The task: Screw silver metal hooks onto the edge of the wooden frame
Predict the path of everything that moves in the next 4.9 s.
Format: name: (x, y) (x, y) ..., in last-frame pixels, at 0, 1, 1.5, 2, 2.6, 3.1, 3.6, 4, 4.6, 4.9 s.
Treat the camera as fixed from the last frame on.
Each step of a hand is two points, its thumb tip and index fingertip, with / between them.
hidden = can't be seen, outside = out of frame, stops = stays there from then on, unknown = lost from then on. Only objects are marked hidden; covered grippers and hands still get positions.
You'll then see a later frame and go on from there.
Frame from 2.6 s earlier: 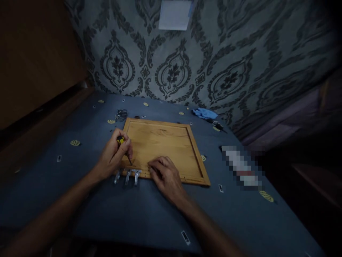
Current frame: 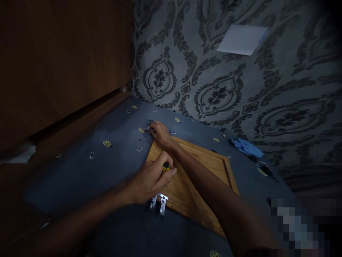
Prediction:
yellow-handled screwdriver: (166, 168) (167, 170) (168, 172) (169, 174) (171, 175) (174, 178) (168, 173) (166, 175) (157, 163) (148, 164)
silver metal hook: hidden hidden (150, 125) (151, 127) (150, 129) (150, 129) (164, 146) (182, 205) (174, 213) (176, 215)
left hand: (176, 169)/(169, 171) (176, 171)/(169, 173) (177, 173)/(170, 175) (178, 176)/(172, 176) (179, 178)/(173, 178) (181, 182)/(177, 182) (177, 176)/(172, 176) (177, 173)/(170, 171) (166, 151)/(155, 149) (153, 155)/(143, 152)

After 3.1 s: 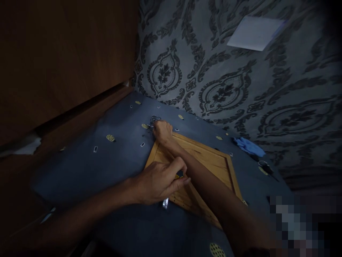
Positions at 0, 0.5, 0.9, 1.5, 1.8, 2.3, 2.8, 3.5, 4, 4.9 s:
yellow-handled screwdriver: (180, 173) (174, 167) (169, 166) (159, 155) (150, 157) (148, 168) (150, 171) stops
silver metal hook: (153, 125) (168, 142) (186, 199) (178, 206) (179, 208) (175, 210) (175, 210) (177, 210) (177, 211) (177, 207)
left hand: (188, 177)/(183, 177) (184, 171)/(178, 171) (184, 168)/(176, 167) (172, 147)/(160, 145) (157, 150)/(148, 147) (151, 168)/(146, 164) (151, 174)/(147, 169) (158, 207)/(162, 187) (158, 208)/(162, 188) (183, 179)/(181, 178)
right hand: (150, 127)/(152, 123) (166, 144)/(168, 143) (187, 209)/(187, 205) (182, 219)/(175, 210) (178, 214)/(180, 211) (159, 208)/(166, 188) (158, 209)/(165, 188) (161, 206)/(165, 189) (161, 205)/(164, 189) (171, 216)/(168, 210)

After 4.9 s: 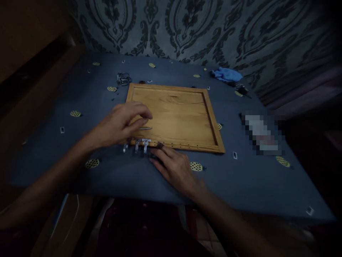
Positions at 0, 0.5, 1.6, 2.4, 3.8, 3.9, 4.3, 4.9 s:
left hand: (148, 120)/(150, 120) (160, 144)/(159, 145) (157, 157)/(156, 143) (153, 154)/(154, 144) (157, 154)/(155, 143) stops
right hand: (153, 157)/(151, 154) (157, 156)/(152, 156) (154, 149)/(156, 139) (165, 150)/(158, 144) (166, 153)/(157, 149) stops

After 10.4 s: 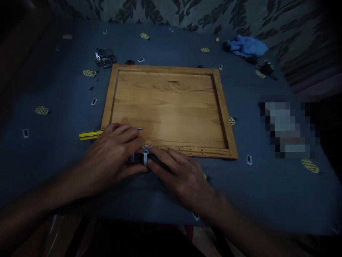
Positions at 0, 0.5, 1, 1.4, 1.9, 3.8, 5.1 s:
small dark screw: hidden hidden hidden hidden hidden (92, 82) (147, 147)
left hand: (147, 164)/(145, 148) (147, 164)/(145, 149) (149, 163)/(146, 149) (146, 163)/(145, 149) (144, 160)/(143, 149) (92, 80)/(93, 74) (147, 144)/(149, 148)

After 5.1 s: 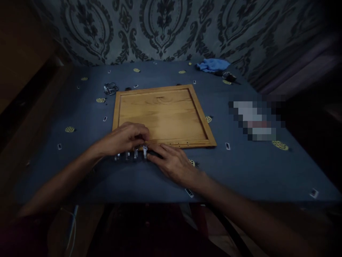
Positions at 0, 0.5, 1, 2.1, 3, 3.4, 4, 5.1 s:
yellow-handled screwdriver: (115, 139) (115, 139) (115, 139) (115, 139) (115, 139) (115, 139) (115, 139) (107, 123)
left hand: (145, 141)/(147, 144) (146, 143)/(150, 147) (148, 145)/(151, 148) (150, 162)/(143, 146) (149, 161)/(145, 147) stops
right hand: (155, 157)/(146, 155) (155, 157)/(146, 154) (154, 157)/(146, 154) (154, 157)/(147, 156) (153, 151)/(144, 148) (147, 147)/(143, 148) (147, 145)/(143, 147) (100, 128)/(104, 125)

